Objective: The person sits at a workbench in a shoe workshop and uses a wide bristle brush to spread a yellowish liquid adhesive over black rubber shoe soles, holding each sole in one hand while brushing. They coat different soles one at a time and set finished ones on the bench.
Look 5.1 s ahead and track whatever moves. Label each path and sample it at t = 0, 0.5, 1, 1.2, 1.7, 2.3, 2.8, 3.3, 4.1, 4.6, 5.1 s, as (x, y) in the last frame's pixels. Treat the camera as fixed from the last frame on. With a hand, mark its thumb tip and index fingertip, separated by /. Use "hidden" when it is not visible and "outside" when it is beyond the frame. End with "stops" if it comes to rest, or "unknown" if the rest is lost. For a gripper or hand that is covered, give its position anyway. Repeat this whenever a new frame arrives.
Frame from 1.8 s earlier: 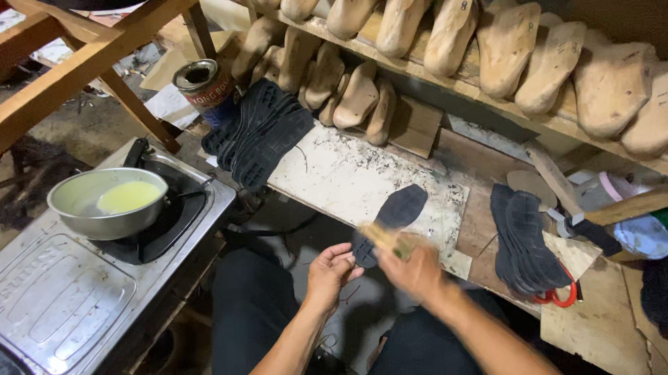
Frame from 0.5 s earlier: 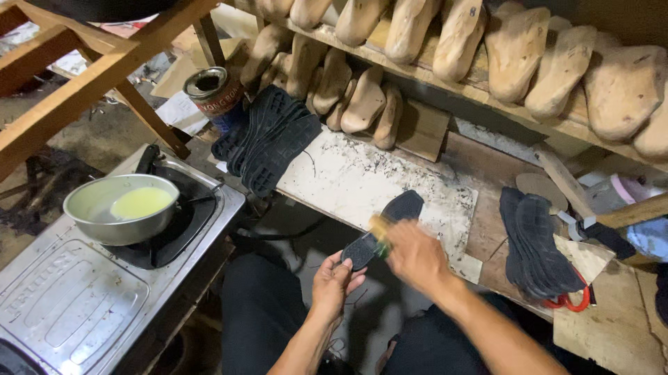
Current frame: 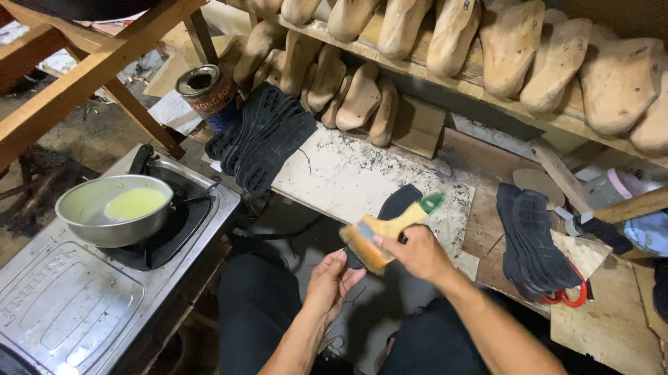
wide bristle brush with green-tipped handle: (384, 231) (449, 232) (422, 305) (405, 302) (410, 298) (400, 291) (443, 278) (397, 224) (422, 250) (402, 286) (420, 201)
black rubber shoe sole: (388, 219) (367, 218) (497, 197) (535, 243) (536, 236) stops
black rubber shoe sole: (277, 150) (277, 150) (277, 150) (277, 150) (277, 150) (272, 152) (312, 187) (375, 245) (394, 230) stops
left hand: (341, 255)/(351, 251) (331, 250)/(337, 242) (489, 239)/(485, 225) (560, 287)/(545, 282) (581, 310)/(570, 285) (263, 195)/(243, 178) (302, 216)/(296, 204) (342, 281)/(341, 265) (359, 275)/(358, 257) (358, 271)/(360, 252) (363, 266)/(363, 252)
right hand: (380, 243)/(382, 239) (439, 236)/(445, 228) (404, 309)/(408, 300) (402, 312)/(406, 304) (403, 304)/(408, 299) (392, 295)/(397, 294) (440, 282)/(435, 268) (389, 236)/(407, 239) (405, 262)/(413, 261) (392, 287)/(396, 278) (416, 208)/(424, 208)

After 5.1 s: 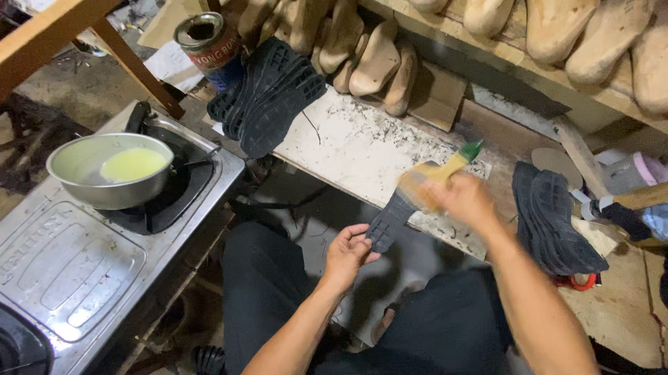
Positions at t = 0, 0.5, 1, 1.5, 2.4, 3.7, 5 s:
wide bristle brush with green-tipped handle: (433, 177) (448, 238) (419, 214) (418, 223) (504, 176) (469, 132) (427, 263)
black rubber shoe sole: (401, 208) (384, 225) (415, 203) (413, 201) (394, 202) (397, 199) (413, 218)
left hand: (368, 241)/(369, 227) (359, 245)/(362, 234) (371, 235)/(370, 223) (367, 232)/(366, 220) (356, 221)/(363, 217) (359, 222)/(369, 224) (375, 259)/(377, 241)
right hand: (429, 185)/(436, 185) (431, 243)/(431, 237) (410, 233)/(411, 221) (430, 224)/(422, 213) (478, 182)/(482, 183) (455, 131)/(463, 136) (416, 271)/(420, 263)

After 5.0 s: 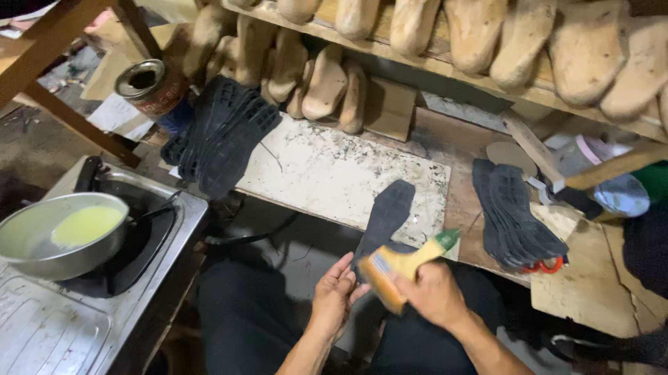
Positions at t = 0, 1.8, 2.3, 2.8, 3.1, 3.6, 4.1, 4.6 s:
wide bristle brush with green-tipped handle: (402, 267) (364, 306) (370, 299) (375, 298) (375, 296) (368, 299) (383, 235) (379, 135)
black rubber shoe sole: (383, 224) (517, 208) stops
black rubber shoe sole: (238, 151) (238, 151) (238, 151) (230, 146) (229, 146) (314, 184) (329, 210) (332, 205)
right hand: (392, 276)/(396, 268) (362, 317)/(372, 322) (361, 311)/(374, 311) (370, 308)/(380, 303) (369, 307)/(383, 305) (364, 308)/(374, 302) (370, 248)/(376, 243) (364, 145)/(379, 151)

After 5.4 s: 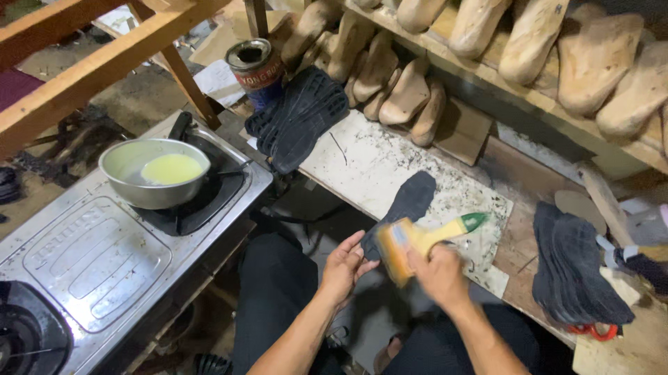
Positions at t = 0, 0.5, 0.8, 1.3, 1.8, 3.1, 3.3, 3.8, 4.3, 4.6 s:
wide bristle brush with green-tipped handle: (420, 242) (420, 251) (421, 247) (442, 183) (405, 237) (504, 183) (526, 190) (386, 234) (391, 245) (394, 236)
black rubber shoe sole: (401, 213) (407, 213) (409, 213) (401, 222) (411, 213) (413, 205) (404, 211) stops
left hand: (363, 245)/(366, 229) (367, 245)/(370, 228) (366, 245)/(371, 229) (369, 250)/(371, 228) (368, 247)/(372, 230) (378, 249)/(382, 233) (372, 232)/(380, 232) (358, 248)/(366, 251) (362, 251)/(370, 249) (356, 242)/(373, 244)
right hand: (402, 250)/(410, 253) (405, 258)/(410, 260) (402, 261)/(409, 264) (431, 194)/(440, 208) (396, 248)/(405, 242) (487, 177)/(492, 183) (500, 189)/(501, 192) (385, 236)/(394, 235) (401, 244)/(407, 241) (388, 247)/(394, 242)

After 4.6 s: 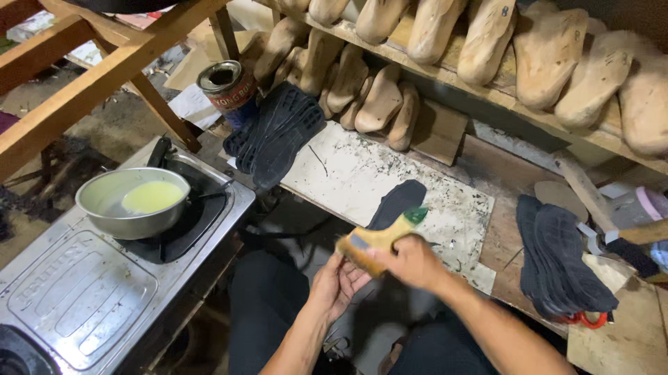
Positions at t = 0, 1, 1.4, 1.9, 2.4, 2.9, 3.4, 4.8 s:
wide bristle brush with green-tipped handle: (378, 240) (462, 177) (438, 188) (369, 223) (433, 156) (394, 294) (385, 322) (457, 257)
black rubber shoe sole: (390, 217) (393, 216) (393, 219) (370, 228) (369, 228) (371, 232) (432, 258) (350, 201)
left hand: (342, 249)/(360, 250) (362, 254)/(360, 234) (380, 265)/(389, 234) (347, 261)/(355, 263) (345, 262)/(353, 263) (347, 269)/(352, 264) (420, 287)/(413, 249) (328, 239)/(314, 221)
right hand: (373, 251)/(379, 245) (443, 179)/(447, 184) (424, 190)/(429, 189) (370, 228)/(383, 228) (413, 168)/(426, 174) (388, 296)/(390, 294) (373, 328)/(378, 329) (449, 256)/(465, 253)

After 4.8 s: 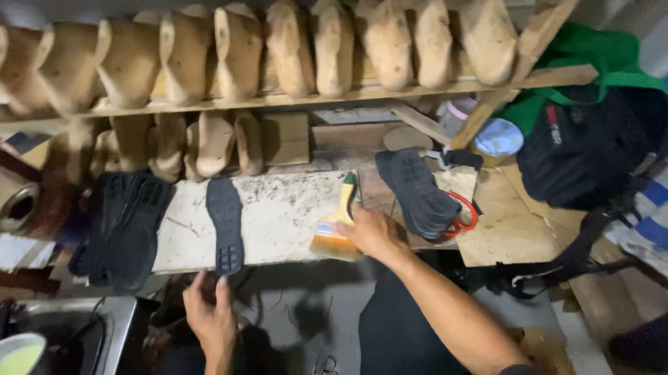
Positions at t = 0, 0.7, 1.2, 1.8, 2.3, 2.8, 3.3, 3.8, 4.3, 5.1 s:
wide bristle brush with green-tipped handle: (340, 223) (337, 238) stops
black rubber shoe sole: (422, 189) (418, 196) (389, 197) (392, 212) (412, 289) (413, 329) (391, 320) outside outside outside
stack of black rubber soles: (417, 194) (417, 201) (395, 203) (395, 216) (413, 299) (414, 330) (389, 328) outside outside outside
left hand: (226, 278)/(205, 269) (281, 316)/(277, 304) (300, 325)/(295, 312) (335, 311)/(332, 292) (433, 307)/(414, 258) (433, 348)/(416, 305) (397, 353)/(389, 310) (439, 368)/(446, 343) outside outside
right hand: (333, 227)/(349, 215) (421, 193)/(418, 202) (394, 200)/(402, 195) (392, 210)/(397, 196) (410, 302)/(435, 253) outside/(438, 295) outside/(446, 326) outside outside outside

